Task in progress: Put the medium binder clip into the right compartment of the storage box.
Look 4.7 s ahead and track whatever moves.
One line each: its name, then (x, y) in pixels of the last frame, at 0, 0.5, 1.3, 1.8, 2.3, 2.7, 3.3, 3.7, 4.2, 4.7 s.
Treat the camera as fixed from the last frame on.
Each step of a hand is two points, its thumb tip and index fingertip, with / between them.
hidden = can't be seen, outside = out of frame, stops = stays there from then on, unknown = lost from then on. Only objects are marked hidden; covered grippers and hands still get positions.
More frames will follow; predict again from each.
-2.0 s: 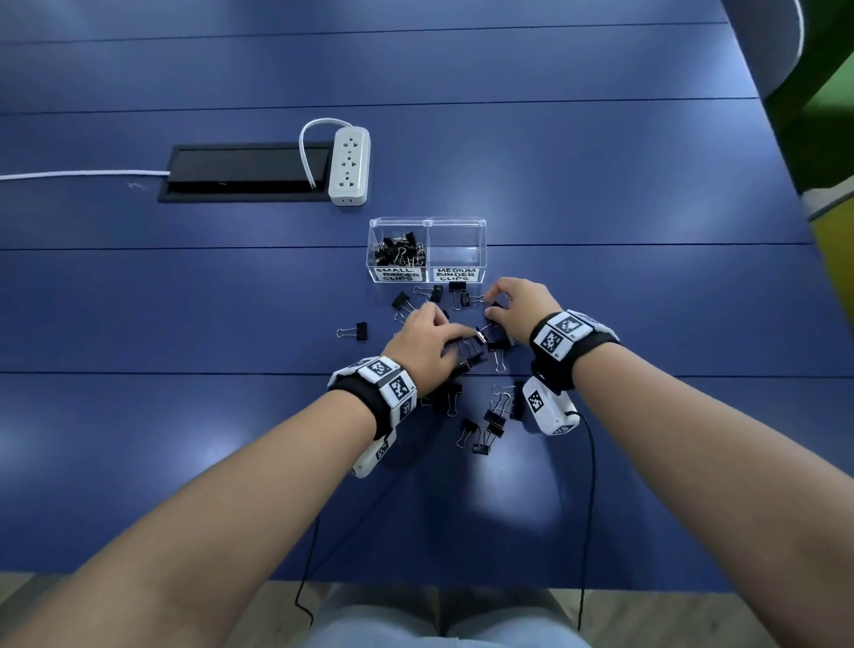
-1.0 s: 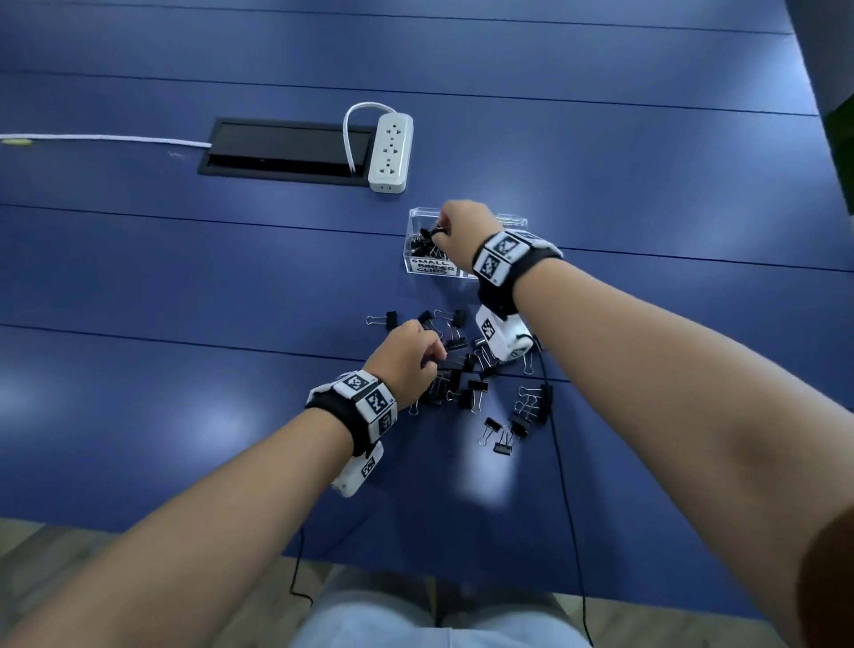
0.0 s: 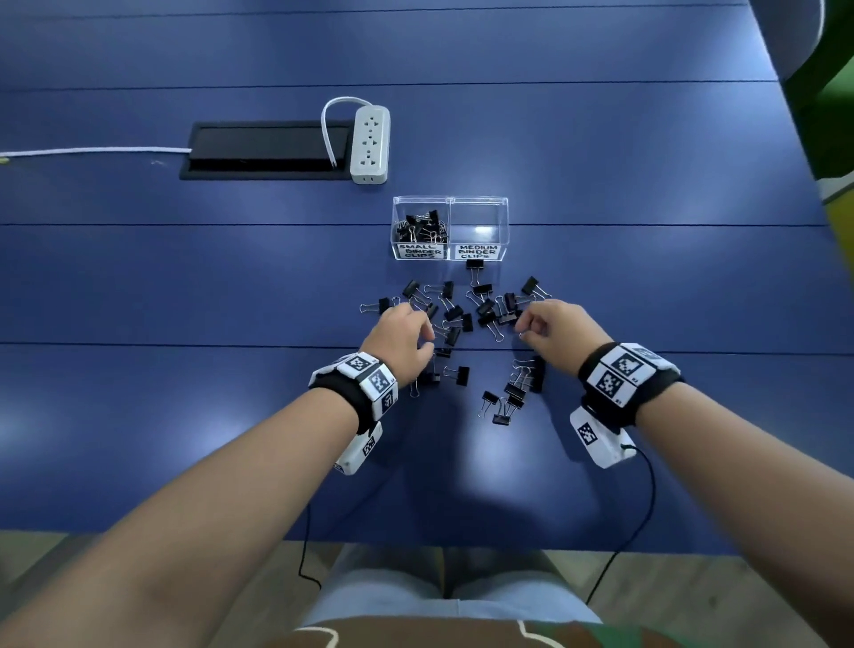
left hand: (428, 341)/(427, 337) (440, 348)/(437, 339) (484, 398)/(491, 377) (473, 419)/(464, 391) (455, 408)/(459, 396) (436, 263)/(432, 257) (398, 239)/(401, 225) (405, 374)/(410, 357) (435, 364)/(429, 347) (428, 351)/(431, 348)
right hand: (528, 334)/(519, 334) (528, 360)/(519, 351) (532, 388)/(513, 375) (537, 379)/(540, 377) (522, 343)/(527, 343) (502, 370)/(493, 368) (445, 206)/(436, 200) (467, 388)/(453, 378) (496, 395)/(492, 389) (445, 243)/(443, 239)

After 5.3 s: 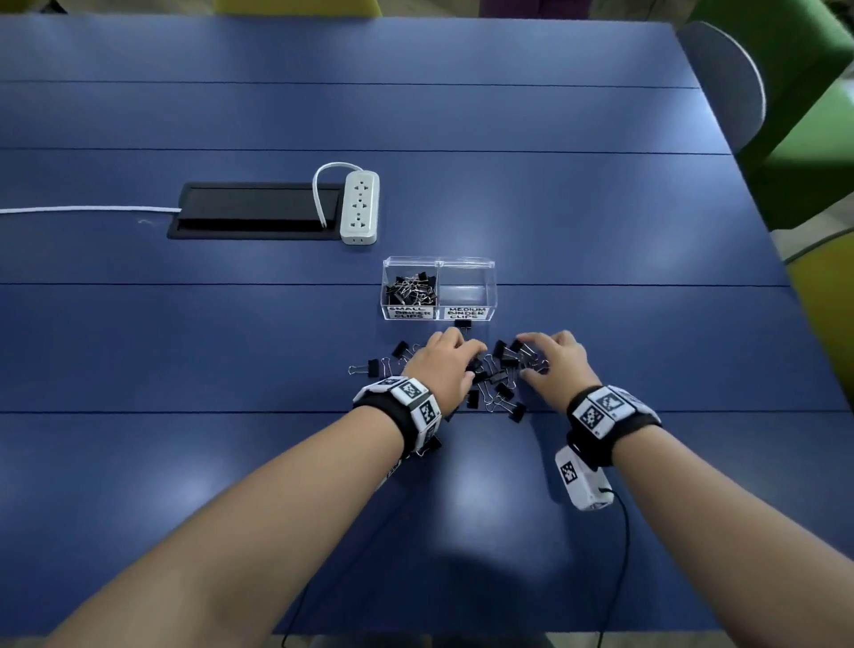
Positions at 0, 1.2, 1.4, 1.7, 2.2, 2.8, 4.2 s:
black binder clip: hidden (512, 356) (512, 355) (512, 353) (463, 292) hidden hidden
left hand: (470, 372)/(480, 347) (454, 385)/(475, 373) (460, 385)/(474, 373) (448, 390)/(466, 370) (454, 367)/(463, 359) (462, 281)/(475, 266) (428, 369)/(443, 339)
right hand: (526, 369)/(519, 343) (499, 390)/(498, 374) (497, 390)/(503, 380) (504, 358)/(512, 352) (475, 273)/(472, 266) (501, 377)/(488, 361) (480, 366)/(463, 353)

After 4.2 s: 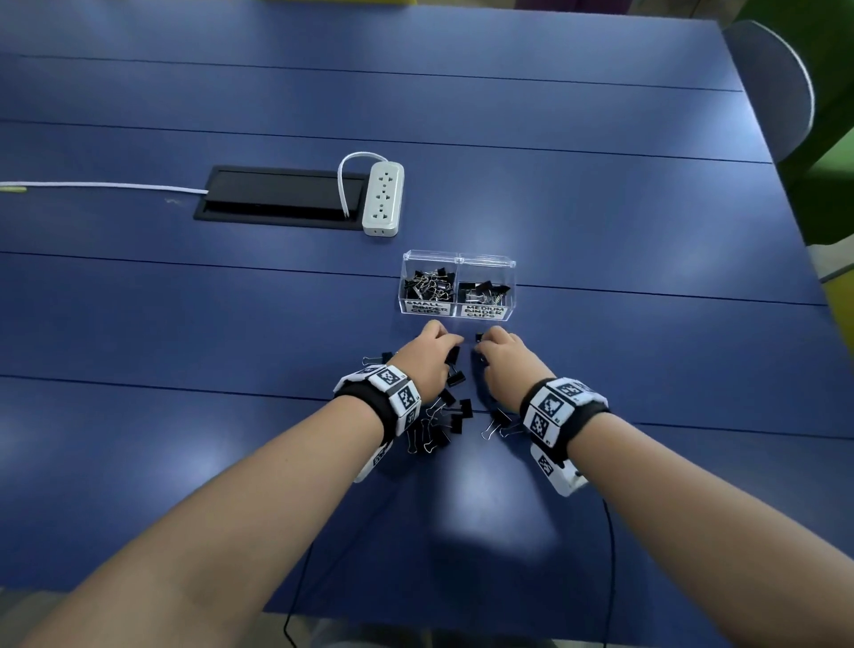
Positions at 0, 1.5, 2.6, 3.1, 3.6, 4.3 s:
black binder clip: (515, 429) hidden (539, 383) hidden hidden hidden
left hand: (442, 365)/(459, 337) (492, 292)/(489, 280) (473, 409)/(471, 391) (469, 406)/(471, 394) (490, 283)/(489, 270) (386, 351)/(393, 339)
right hand: (494, 367)/(478, 352) (495, 398)/(504, 384) (530, 391)/(536, 385) (500, 284)/(500, 269) (513, 435)/(481, 420) (501, 423)/(498, 412)

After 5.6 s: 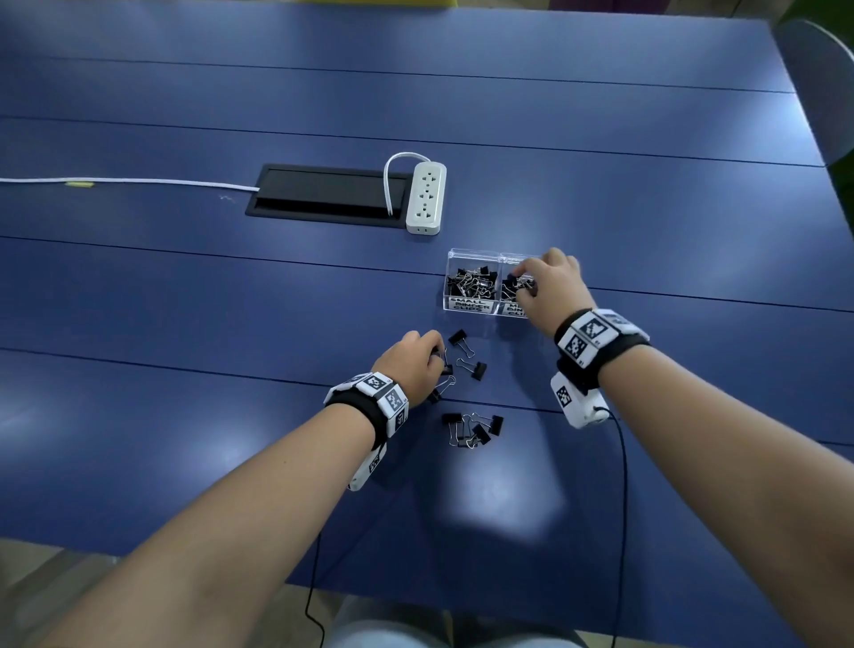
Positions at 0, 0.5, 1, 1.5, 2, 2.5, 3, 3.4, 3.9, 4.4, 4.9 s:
black binder clip: (436, 353) (463, 336) (491, 318) hidden hidden hidden hidden hidden hidden hidden hidden
black binder clip: (459, 339) (459, 339) (459, 339) (459, 339) (459, 339) (459, 339) (459, 339) (462, 342) (550, 318) (545, 281) hidden
black binder clip: hidden hidden hidden hidden hidden hidden hidden (442, 393) (442, 393) (442, 393) (468, 354)
black binder clip: (495, 425) (495, 425) (495, 425) (497, 427) (501, 417) (509, 418) (546, 280) hidden hidden hidden hidden
black binder clip: hidden hidden hidden hidden hidden (452, 424) (455, 411) (428, 312) (512, 268) hidden hidden
left hand: (433, 355)/(438, 355) (453, 365)/(446, 356) (491, 327)/(492, 321) (522, 293)/(539, 293) (466, 382)/(484, 384) (452, 430)/(452, 417) (455, 411)/(458, 409) (429, 314)/(434, 313) (502, 273)/(510, 269) (514, 287)/(523, 275) (457, 374)/(459, 359)
right hand: (527, 290)/(517, 278) (486, 367)/(485, 362) (545, 299)/(541, 290) (507, 437)/(482, 418) (502, 428)/(494, 398) (504, 429)/(504, 416) (536, 286)/(544, 277) (461, 352)/(453, 334) (542, 328)/(542, 322) (548, 288)/(549, 284) (523, 336)/(521, 322)

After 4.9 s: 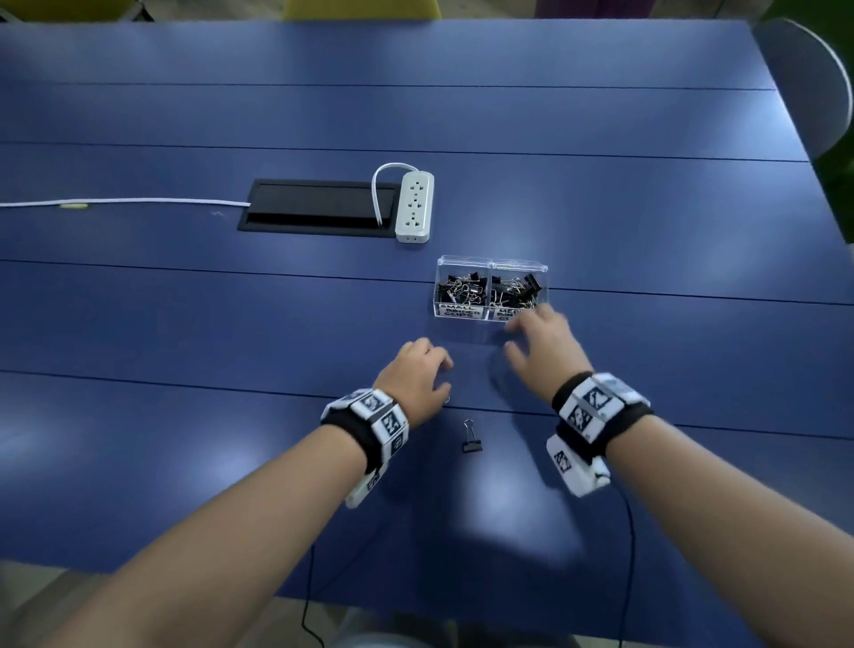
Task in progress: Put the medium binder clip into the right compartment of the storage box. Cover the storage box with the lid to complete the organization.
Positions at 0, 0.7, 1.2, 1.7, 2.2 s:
black binder clip: (471, 442) (536, 378) (528, 288) hidden hidden
black binder clip: (459, 360) (495, 299) hidden hidden hidden
left hand: (448, 380)/(450, 365) (498, 306)/(497, 302) (510, 283)/(503, 287) (437, 250)/(440, 266) (442, 272)/(446, 259)
right hand: (512, 341)/(510, 326) (536, 393)/(537, 389) (542, 288)/(535, 284) (546, 254)/(546, 283) (548, 259)/(536, 270)

